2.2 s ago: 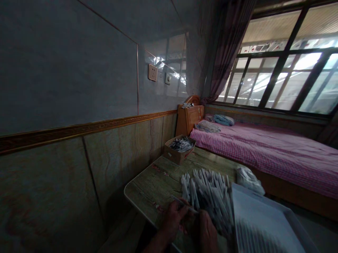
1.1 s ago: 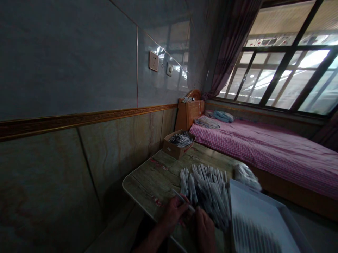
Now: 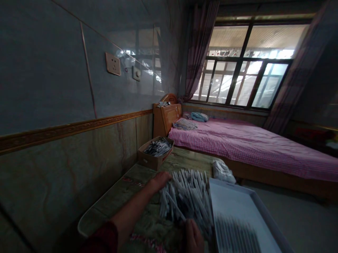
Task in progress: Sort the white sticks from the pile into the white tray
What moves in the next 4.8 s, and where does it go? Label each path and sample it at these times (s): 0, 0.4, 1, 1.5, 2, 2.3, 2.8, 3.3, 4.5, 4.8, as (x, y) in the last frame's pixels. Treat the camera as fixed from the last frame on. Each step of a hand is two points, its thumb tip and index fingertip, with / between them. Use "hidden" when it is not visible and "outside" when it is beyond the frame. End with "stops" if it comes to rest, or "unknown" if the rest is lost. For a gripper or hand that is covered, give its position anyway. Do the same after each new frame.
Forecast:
white pen-like stick: (177, 209) (178, 208) (169, 210) (165, 215) (164, 218) (164, 218) (161, 218) (261, 233) outside outside
left hand: (171, 179)/(169, 181) (173, 180)/(169, 179) (153, 197)/(151, 195) (152, 202)/(149, 200) (151, 206)/(149, 204) (152, 205)/(150, 203) (154, 205)/(152, 198) (158, 210)/(157, 204) (158, 211)/(158, 206) (154, 209)/(154, 205)
right hand: (188, 221)/(182, 227) (188, 221)/(182, 230) (181, 224)/(178, 234) (177, 226)/(174, 237) (176, 230)/(172, 237) (180, 233)/(174, 228) (172, 231)/(167, 239) outside/(264, 252) outside (268, 251)/outside

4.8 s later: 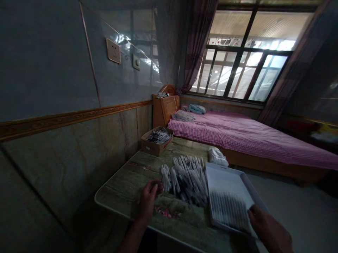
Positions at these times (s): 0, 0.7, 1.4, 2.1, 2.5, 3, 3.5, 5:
left hand: (160, 184)/(159, 182) (164, 188)/(166, 186) (168, 185)/(174, 183) (175, 178)/(177, 180) (175, 175)/(177, 178) (163, 182)/(168, 182) (160, 185)/(167, 183) (161, 206)/(169, 203)
right hand: (249, 211)/(248, 218) (181, 190)/(181, 192) (188, 202)/(186, 208) (189, 204)/(187, 209) (191, 204)/(189, 209) (188, 210)/(191, 220) (188, 213)/(191, 222) (168, 211)/(173, 220)

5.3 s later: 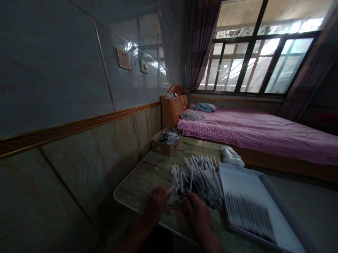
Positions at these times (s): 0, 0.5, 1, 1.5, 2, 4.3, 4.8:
white pen-like stick: (173, 193) (176, 195) (183, 200) (183, 201) (183, 202) (177, 197) (177, 197)
left hand: (166, 195)/(174, 190) (171, 197)/(179, 192) (180, 204)/(186, 200) (179, 203)/(185, 200) (178, 203)/(186, 202) (180, 197)/(180, 200) (179, 197)/(180, 199)
right hand: (185, 199)/(182, 203) (187, 202)/(183, 200) (192, 206)/(188, 203) (192, 207)/(187, 204) (192, 206)/(187, 206) (190, 206)/(188, 210) (190, 209)/(189, 209)

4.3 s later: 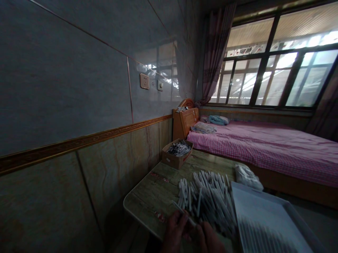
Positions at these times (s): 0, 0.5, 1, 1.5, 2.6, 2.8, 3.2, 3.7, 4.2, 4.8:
white pen-like stick: (185, 214) (185, 214) (185, 215) (183, 214) (200, 207) (199, 208) (205, 205) (204, 205) (200, 207) (188, 213)
left hand: (187, 215)/(188, 218) (187, 214)/(187, 218) (187, 215)/(187, 217) (186, 214)/(187, 217) (184, 213)/(190, 211) (182, 210)/(187, 208) (185, 210)/(189, 210) (180, 186)/(179, 181) (176, 189)/(178, 186) (173, 208)/(177, 205)
right hand: (199, 228)/(196, 232) (198, 231)/(197, 232) (198, 231)/(195, 237) (198, 226)/(195, 238) (211, 221)/(207, 223) (210, 221)/(206, 221) (216, 221)/(213, 220) (213, 218)/(211, 218) (210, 220)/(209, 220) (205, 225)/(202, 222)

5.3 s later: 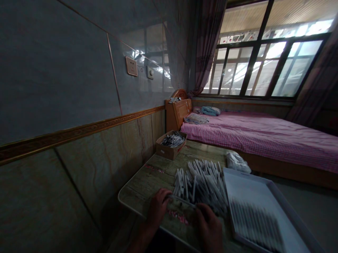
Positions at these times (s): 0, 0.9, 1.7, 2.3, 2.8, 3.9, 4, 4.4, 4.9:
white pen-like stick: (183, 201) (182, 205) (292, 225) (286, 236) hidden hidden hidden hidden hidden
white pen-like stick: (194, 188) (194, 188) (194, 188) (194, 188) (194, 188) (195, 185) (196, 184) (181, 194) (185, 188)
left hand: (168, 199)/(173, 196) (162, 203)/(173, 201) (173, 199)/(176, 192) (174, 200)/(178, 198) (174, 202)/(179, 200) (175, 204)/(180, 203) (175, 204)/(180, 203) (177, 202)/(179, 197) (188, 203)/(191, 203)
right hand: (198, 210)/(195, 207) (195, 210)/(190, 214) (308, 245)/(302, 250) (294, 243)/outside (221, 224)/(214, 216) (199, 195)/(195, 192) (200, 194)/(196, 194) (193, 209)/(187, 203) (202, 211)/(198, 208)

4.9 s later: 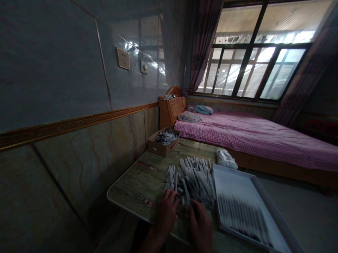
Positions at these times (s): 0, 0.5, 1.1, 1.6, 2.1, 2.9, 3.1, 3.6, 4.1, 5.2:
white pen-like stick: (176, 184) (169, 202) (167, 200) (163, 200) (163, 200) (169, 204) (173, 206) (173, 200) (174, 200) (177, 201)
thin pen refill: hidden hidden hidden (192, 206) (192, 206) (194, 209) (185, 202) hidden hidden hidden
left hand: (178, 199)/(181, 198) (170, 196)/(171, 199) (168, 195)/(166, 198) (164, 195)/(162, 198) (163, 196)/(162, 198) (170, 197)/(167, 200) (173, 200)/(171, 201) (167, 198)/(163, 196) (167, 199)/(165, 197) (172, 200)/(171, 199)
right hand: (191, 205)/(188, 202) (191, 209)/(189, 211) (198, 213)/(196, 215) (196, 231)/(197, 238) (195, 233)/(196, 239) (199, 232)/(198, 236) (188, 221)/(189, 225) (185, 199)/(183, 202) (185, 201)/(182, 202) (188, 207)/(185, 204)

